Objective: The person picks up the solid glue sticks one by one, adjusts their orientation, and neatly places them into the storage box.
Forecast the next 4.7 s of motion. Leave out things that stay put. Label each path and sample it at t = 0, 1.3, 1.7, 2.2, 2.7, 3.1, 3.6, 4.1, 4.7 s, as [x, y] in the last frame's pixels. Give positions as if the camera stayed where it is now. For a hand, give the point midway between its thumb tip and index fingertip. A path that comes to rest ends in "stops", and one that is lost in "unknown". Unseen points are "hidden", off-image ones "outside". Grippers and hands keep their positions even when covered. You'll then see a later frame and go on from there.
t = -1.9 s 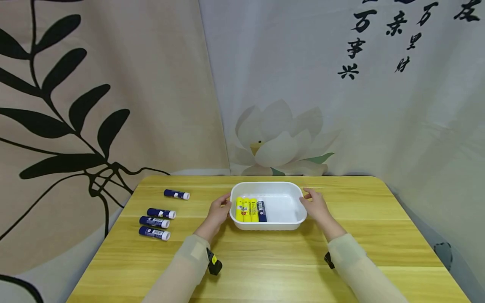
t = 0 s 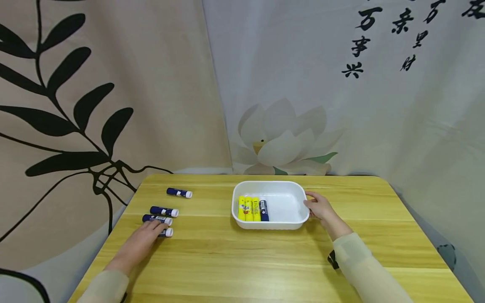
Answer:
blue glue stick with white end: [160, 231] [195, 207] [211, 197] [234, 190] [256, 196] [268, 202] [273, 206] [273, 210] [271, 210]
left hand: [160, 229] [190, 200] [203, 190] [228, 184] [250, 188] [262, 193] [270, 198] [268, 204] [261, 195]

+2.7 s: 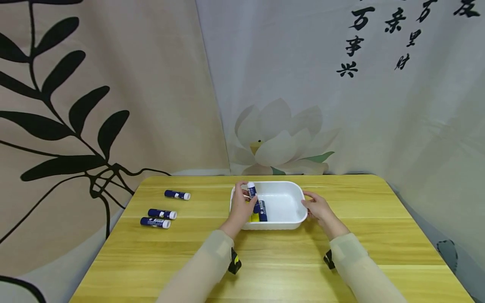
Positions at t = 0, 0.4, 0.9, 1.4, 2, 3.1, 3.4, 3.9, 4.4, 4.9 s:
blue glue stick with white end: [254, 197] [266, 202] [271, 206] [271, 210] stops
blue glue stick with white end: [155, 222] [155, 222] [155, 222] [155, 222] [155, 222] [155, 222] [159, 223] [158, 225] [166, 215] [180, 210]
left hand: [247, 189] [260, 193] [268, 198] [266, 205] [259, 195] [162, 218] [155, 222] [156, 222] [164, 214] [178, 203]

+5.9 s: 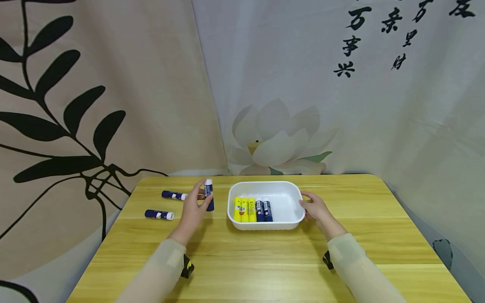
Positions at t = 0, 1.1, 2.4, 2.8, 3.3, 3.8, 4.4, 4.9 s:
blue glue stick with white end: [209, 195] [258, 192] [277, 211] stops
left hand: [206, 186] [255, 185] [273, 206] [274, 206] [254, 191] [199, 201] [168, 208] [162, 212]

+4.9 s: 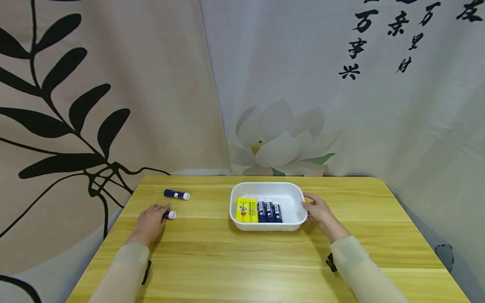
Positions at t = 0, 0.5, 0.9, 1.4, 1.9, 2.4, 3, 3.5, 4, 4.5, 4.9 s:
blue glue stick with white end: [166, 215] [166, 209] [175, 203] [189, 204] [212, 188] [228, 186] [255, 187] [278, 199] [287, 208] [289, 216] [286, 213]
left hand: [164, 211] [164, 206] [174, 200] [186, 196] [208, 182] [224, 179] [252, 180] [274, 190] [285, 201] [284, 205] [281, 204]

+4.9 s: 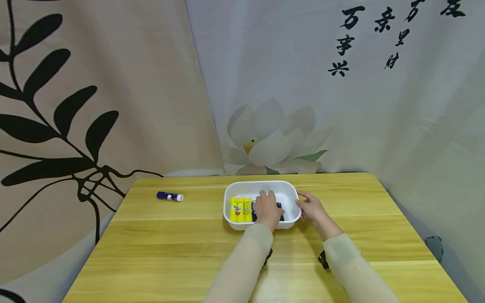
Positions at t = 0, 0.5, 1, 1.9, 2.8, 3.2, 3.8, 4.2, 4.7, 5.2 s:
blue glue stick with white end: [170, 196] [170, 196] [170, 196] [170, 196] [176, 201] [178, 201] [191, 195] [201, 189] [230, 182] [264, 193]
left hand: [275, 203] [268, 194] [225, 192] [178, 198] [172, 199] [175, 197] [190, 191] [201, 184] [228, 173] [259, 185]

